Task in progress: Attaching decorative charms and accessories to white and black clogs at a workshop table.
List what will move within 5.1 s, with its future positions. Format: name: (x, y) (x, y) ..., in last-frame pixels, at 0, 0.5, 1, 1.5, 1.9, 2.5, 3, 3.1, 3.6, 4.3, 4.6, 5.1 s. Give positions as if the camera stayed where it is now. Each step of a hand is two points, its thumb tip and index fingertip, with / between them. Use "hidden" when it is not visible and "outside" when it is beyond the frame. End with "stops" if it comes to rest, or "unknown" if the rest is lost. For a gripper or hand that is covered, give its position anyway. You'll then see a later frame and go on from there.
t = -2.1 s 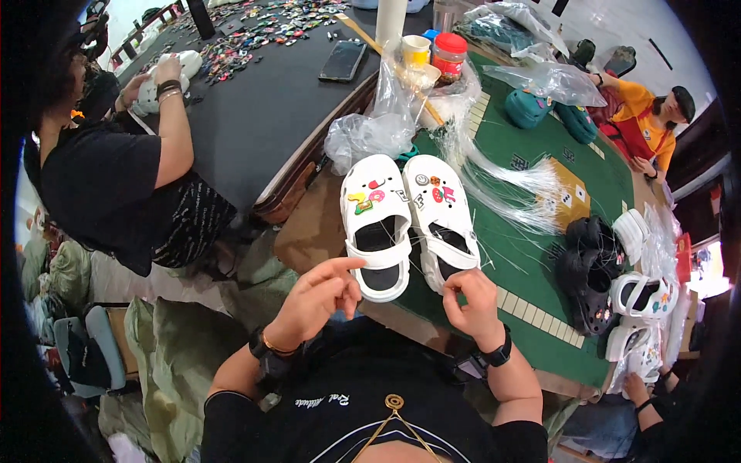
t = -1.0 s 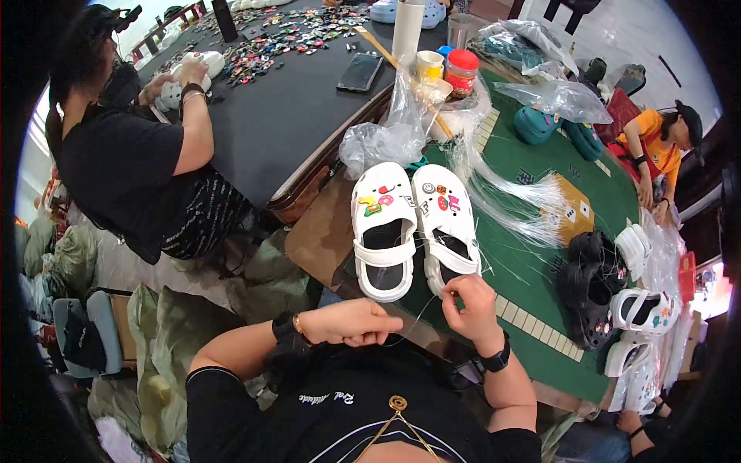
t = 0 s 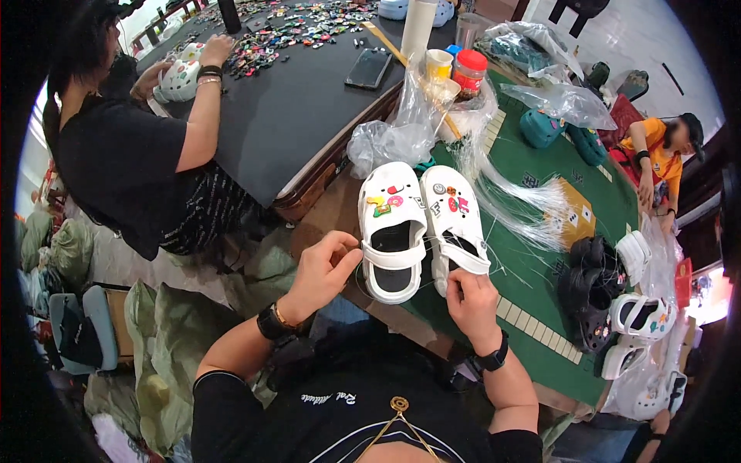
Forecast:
thin clear plastic tie: (408, 297) (414, 299) (414, 293) (407, 251) (425, 246) (431, 238) (472, 211) (477, 215) (493, 217) (477, 214) stops
left hand: (357, 249)/(354, 251) (375, 275)/(376, 283) (360, 265)/(371, 266) (350, 212)/(352, 215) (357, 200)/(360, 205) (384, 202)/(385, 202) (447, 196)/(452, 202) (463, 201)/(465, 208) (484, 206)/(487, 210) (468, 211)/(469, 211) (465, 212)/(467, 215) (463, 218)/(462, 221)
right hand: (453, 281)/(454, 278) (453, 282)/(454, 279) (456, 278)/(457, 274) (458, 288)/(454, 278) (506, 259)/(508, 256) (481, 231)/(481, 232) (493, 213)/(496, 209) (490, 217)/(493, 213) (499, 222)/(504, 215) (483, 225)/(487, 217) (480, 227)/(484, 219) (478, 229)/(481, 219)

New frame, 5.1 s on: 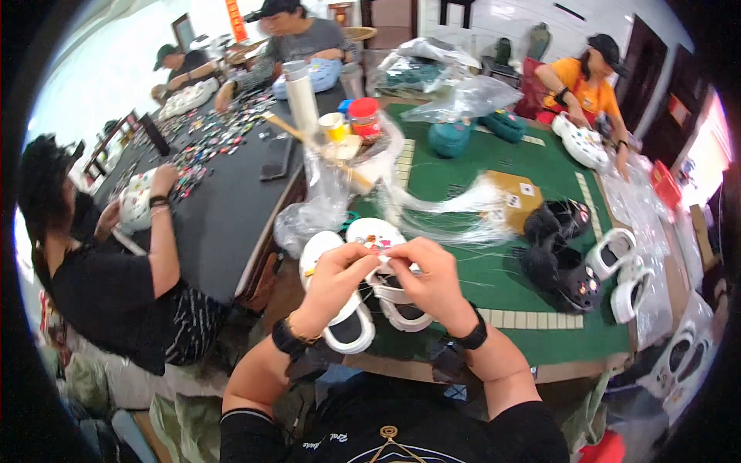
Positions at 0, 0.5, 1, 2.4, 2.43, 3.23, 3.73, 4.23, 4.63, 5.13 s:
white clog with yellow and green charms: (344, 313) (344, 313) (344, 313) (344, 313) (344, 313) (344, 313) (344, 313) (344, 313) (335, 291) (336, 294)
white clog with pink and round charms: (393, 281) (393, 281) (393, 281) (393, 281) (393, 281) (393, 281) (393, 281) (377, 267) (387, 269) (386, 272)
thin clear plastic tie: (383, 255) (360, 260) (357, 263) (393, 270) (391, 269) (390, 264) hidden hidden hidden hidden
left hand: (372, 260)/(376, 263) (353, 261)/(353, 258) (342, 266)/(345, 261) (376, 271)/(375, 265) (378, 271)/(377, 266) (381, 277)/(380, 271) (231, 330)/(208, 326) outside outside outside
right hand: (390, 264)/(389, 254) (370, 269)/(372, 263) (366, 270)/(373, 266) (391, 271)/(398, 274) (392, 271)/(398, 274) (397, 261)/(400, 265) (420, 299)/(425, 302) (371, 322)/(376, 286) (357, 305)/(375, 284) (359, 299)/(376, 285)

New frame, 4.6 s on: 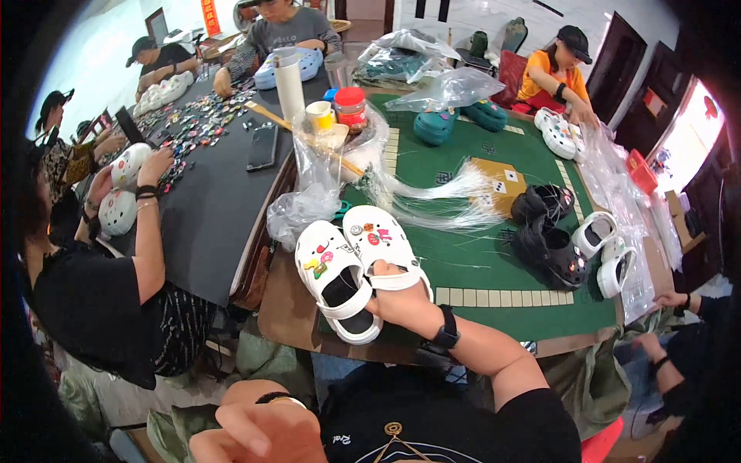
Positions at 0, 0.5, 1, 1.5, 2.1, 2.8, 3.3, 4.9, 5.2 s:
white clog with yellow and green charms: (336, 280) (338, 282) (423, 268) (571, 203) (565, 203) stops
white clog with pink and round charms: (388, 255) (388, 258) (474, 228) (601, 224) (598, 244) stops
crumpled clear plastic bag: (304, 201) (304, 201) (304, 201) (304, 201) (304, 201) (310, 200) (323, 203) hidden hidden
white clog with orange star charm: (118, 212) (118, 212) (118, 212) (118, 212) (118, 212) (118, 212) (118, 212) (194, 195) (198, 193)
left hand: outside outside outside outside (363, 350)/(348, 350) (307, 236)/(301, 218) (316, 239)/(320, 232) (228, 197)/(215, 166) (218, 189)/(221, 165)
right hand: (359, 293)/(376, 270) (362, 287)/(378, 272) (472, 278)/(477, 271) (589, 217)/(599, 222) (530, 245)/(533, 234) (433, 264)/(437, 258) (420, 267)/(422, 251) (546, 237)/(545, 225) (462, 281)/(457, 271)

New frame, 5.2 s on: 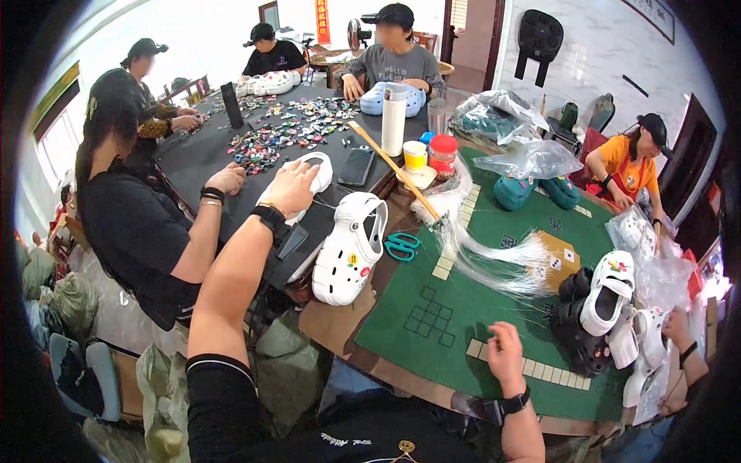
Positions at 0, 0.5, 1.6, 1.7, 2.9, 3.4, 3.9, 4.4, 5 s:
white clog with blue flower charm: (350, 248) (350, 248) (396, 271) (396, 274) (426, 324) (385, 280) (390, 304) (385, 303) (384, 308)
white clog with orange star charm: (295, 186) (332, 237) (350, 270) (352, 275) (371, 343) (396, 331) (439, 317) stops
left hand: (306, 189)/(315, 170) (353, 232)/(383, 212) (371, 233)/(376, 215) (374, 234)/(378, 218) (393, 305)/(413, 301) (377, 309)/(365, 300) (413, 326)/(407, 320) (370, 314)/(367, 288) (371, 310)/(368, 304)
right hand: (496, 340)/(494, 330) (496, 339)/(495, 331) (400, 291)/(421, 269) (401, 288)/(409, 272) (470, 289)/(459, 290) (483, 287)/(471, 291) (480, 287)/(475, 286) (434, 253)/(433, 248) (408, 258)/(415, 245)

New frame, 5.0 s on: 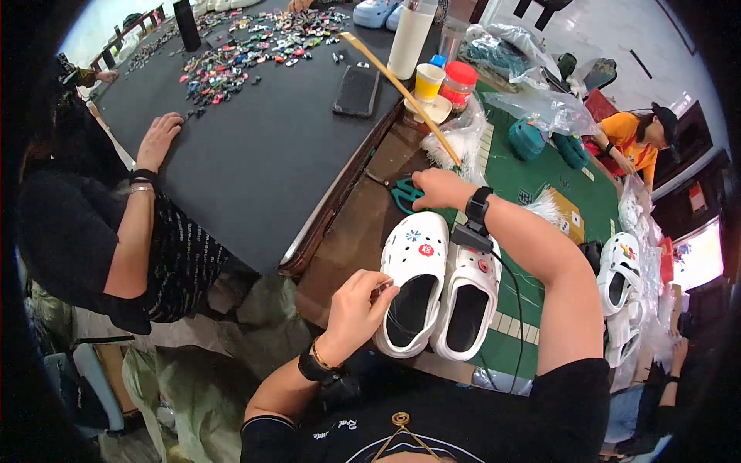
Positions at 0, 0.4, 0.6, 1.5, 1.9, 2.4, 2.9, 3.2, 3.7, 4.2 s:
teal-handled scissors: (402, 192) (436, 191) (461, 197) (473, 335) (491, 305) (511, 266) (424, 196) (395, 196) (400, 201) (400, 201)
thin clear plastic strand: (391, 307) (395, 306) (402, 303) (441, 282) (438, 294) (413, 345) (359, 389) hidden hidden hidden
left hand: (393, 288)/(388, 279) (395, 288)/(386, 271) (413, 284)/(406, 253) (431, 263)/(423, 260) (414, 259)/(411, 259) (300, 298)/(303, 290) (248, 325)/(259, 328) (298, 323)/(295, 320) (331, 301)/(322, 281) (412, 356)/(418, 340)
right hand: (417, 206)/(423, 190) (457, 200)/(464, 190) (480, 210)/(485, 196) (492, 344)/(439, 336) (490, 301)/(464, 311) (494, 272)/(488, 271) (436, 205)/(446, 194) (410, 203)/(411, 189) (482, 274)/(489, 237) (481, 294)/(487, 269)

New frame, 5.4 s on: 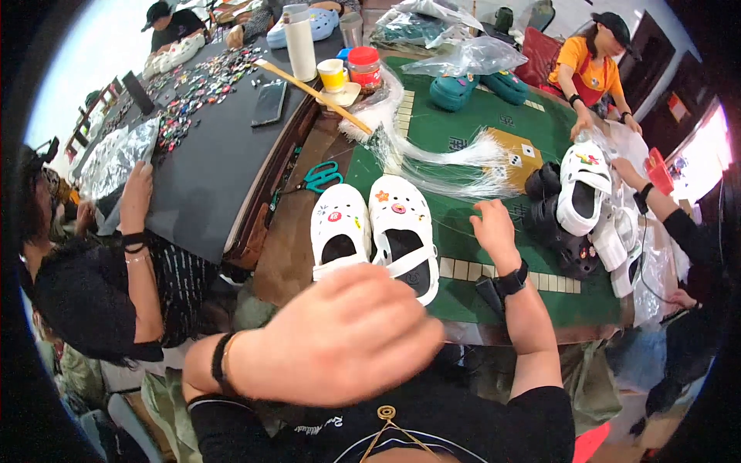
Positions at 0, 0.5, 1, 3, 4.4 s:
left hand: (400, 344)/(426, 330) (552, 329)/(580, 302) (575, 384)/(591, 344) (266, 175)/(238, 166) (257, 180)/(237, 173)
right hand: (474, 219)/(478, 210) (482, 220)/(485, 219) (477, 218)/(478, 218) (486, 200)/(491, 194) (539, 191)/(535, 191)

